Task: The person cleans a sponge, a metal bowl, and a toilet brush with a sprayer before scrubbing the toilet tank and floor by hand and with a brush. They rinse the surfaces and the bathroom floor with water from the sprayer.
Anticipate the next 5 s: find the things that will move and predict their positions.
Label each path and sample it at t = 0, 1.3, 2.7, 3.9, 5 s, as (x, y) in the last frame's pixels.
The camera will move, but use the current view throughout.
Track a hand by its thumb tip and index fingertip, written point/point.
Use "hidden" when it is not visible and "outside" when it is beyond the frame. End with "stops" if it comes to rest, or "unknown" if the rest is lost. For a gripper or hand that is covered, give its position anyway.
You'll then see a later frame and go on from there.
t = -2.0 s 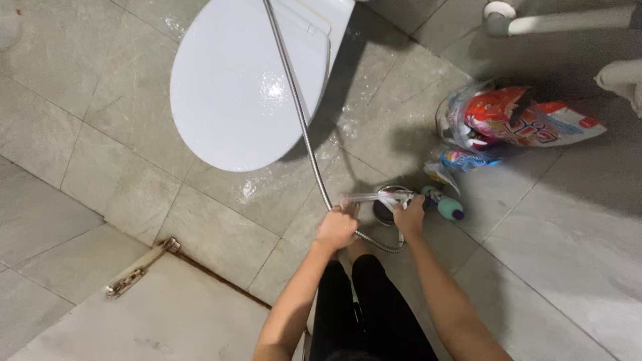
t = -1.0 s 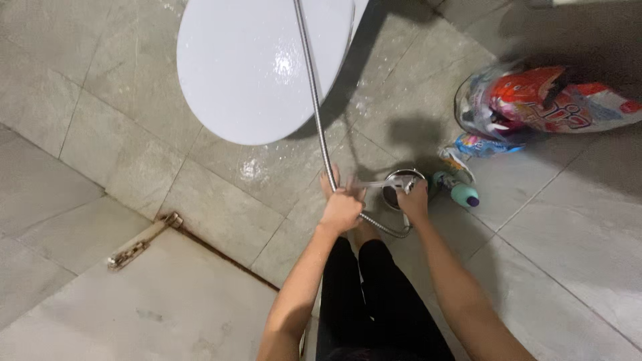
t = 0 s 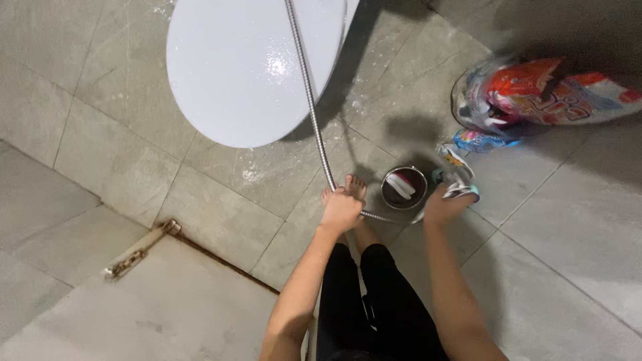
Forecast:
chrome bidet sprayer: (456, 191) (451, 72) (445, 91) (432, 92) (436, 98)
flexible metal hose: (320, 145) (347, 81) (343, 107) stops
left hand: (359, 218)/(357, 210) (374, 129)/(369, 128) (355, 135)/(355, 134) (358, 138)/(355, 137) (355, 141)/(352, 141)
right hand: (441, 185)/(462, 184) (438, 78)/(458, 77) (432, 90)/(453, 89) (418, 94)/(438, 87) (423, 99)/(448, 94)

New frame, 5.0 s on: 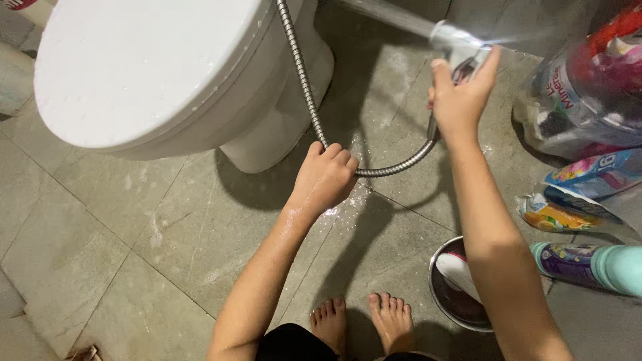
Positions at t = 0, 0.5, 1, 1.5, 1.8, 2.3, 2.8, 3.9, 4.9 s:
chrome bidet sprayer: (461, 52) (457, 57) (411, 84) (397, 91) (394, 100) (466, 73) (493, 70) (456, 77) outside
flexible metal hose: (314, 120) (317, 127) (318, 128) (317, 128) (321, 131) (317, 132) (317, 131) (319, 134) (280, 115)
left hand: (351, 175)/(344, 174) (347, 176)/(344, 176) (345, 178)/(343, 177) (344, 179)/(343, 178) (346, 180)/(345, 180) (346, 182)/(344, 182) (347, 184)/(344, 183) (347, 187)/(344, 186) (328, 160)/(321, 159)
right hand: (439, 64)/(481, 37) (433, 67)/(468, 45) (398, 97)/(417, 81) (385, 106)/(401, 87) (385, 115)/(400, 98) (435, 90)/(477, 72) (460, 82)/(516, 67) (434, 86)/(463, 72) (417, 20)/outside

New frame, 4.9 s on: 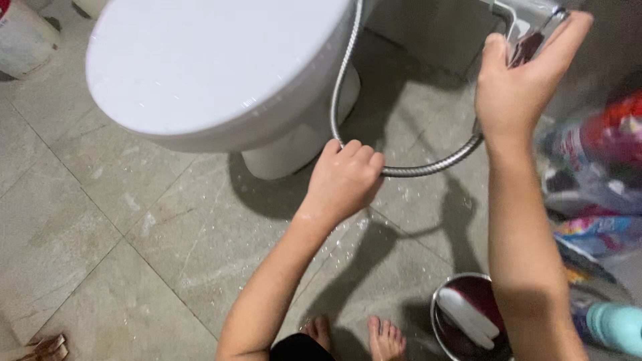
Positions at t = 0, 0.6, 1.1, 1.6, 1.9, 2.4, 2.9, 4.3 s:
chrome bidet sprayer: (529, 25) outside hidden outside outside outside outside outside
flexible metal hose: (335, 120) outside outside outside outside outside outside outside
left hand: (375, 174)/(368, 172) outside outside outside outside outside outside outside
right hand: (499, 55)/(551, 13) outside unknown

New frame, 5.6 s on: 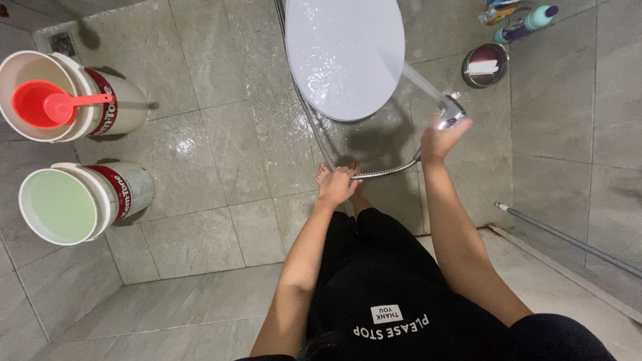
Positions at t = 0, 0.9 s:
chrome bidet sprayer: (449, 112) (431, 73)
left hand: (358, 182)/(356, 173) (350, 168)/(348, 162)
right hand: (437, 116)/(451, 111) (415, 78)/(433, 71)

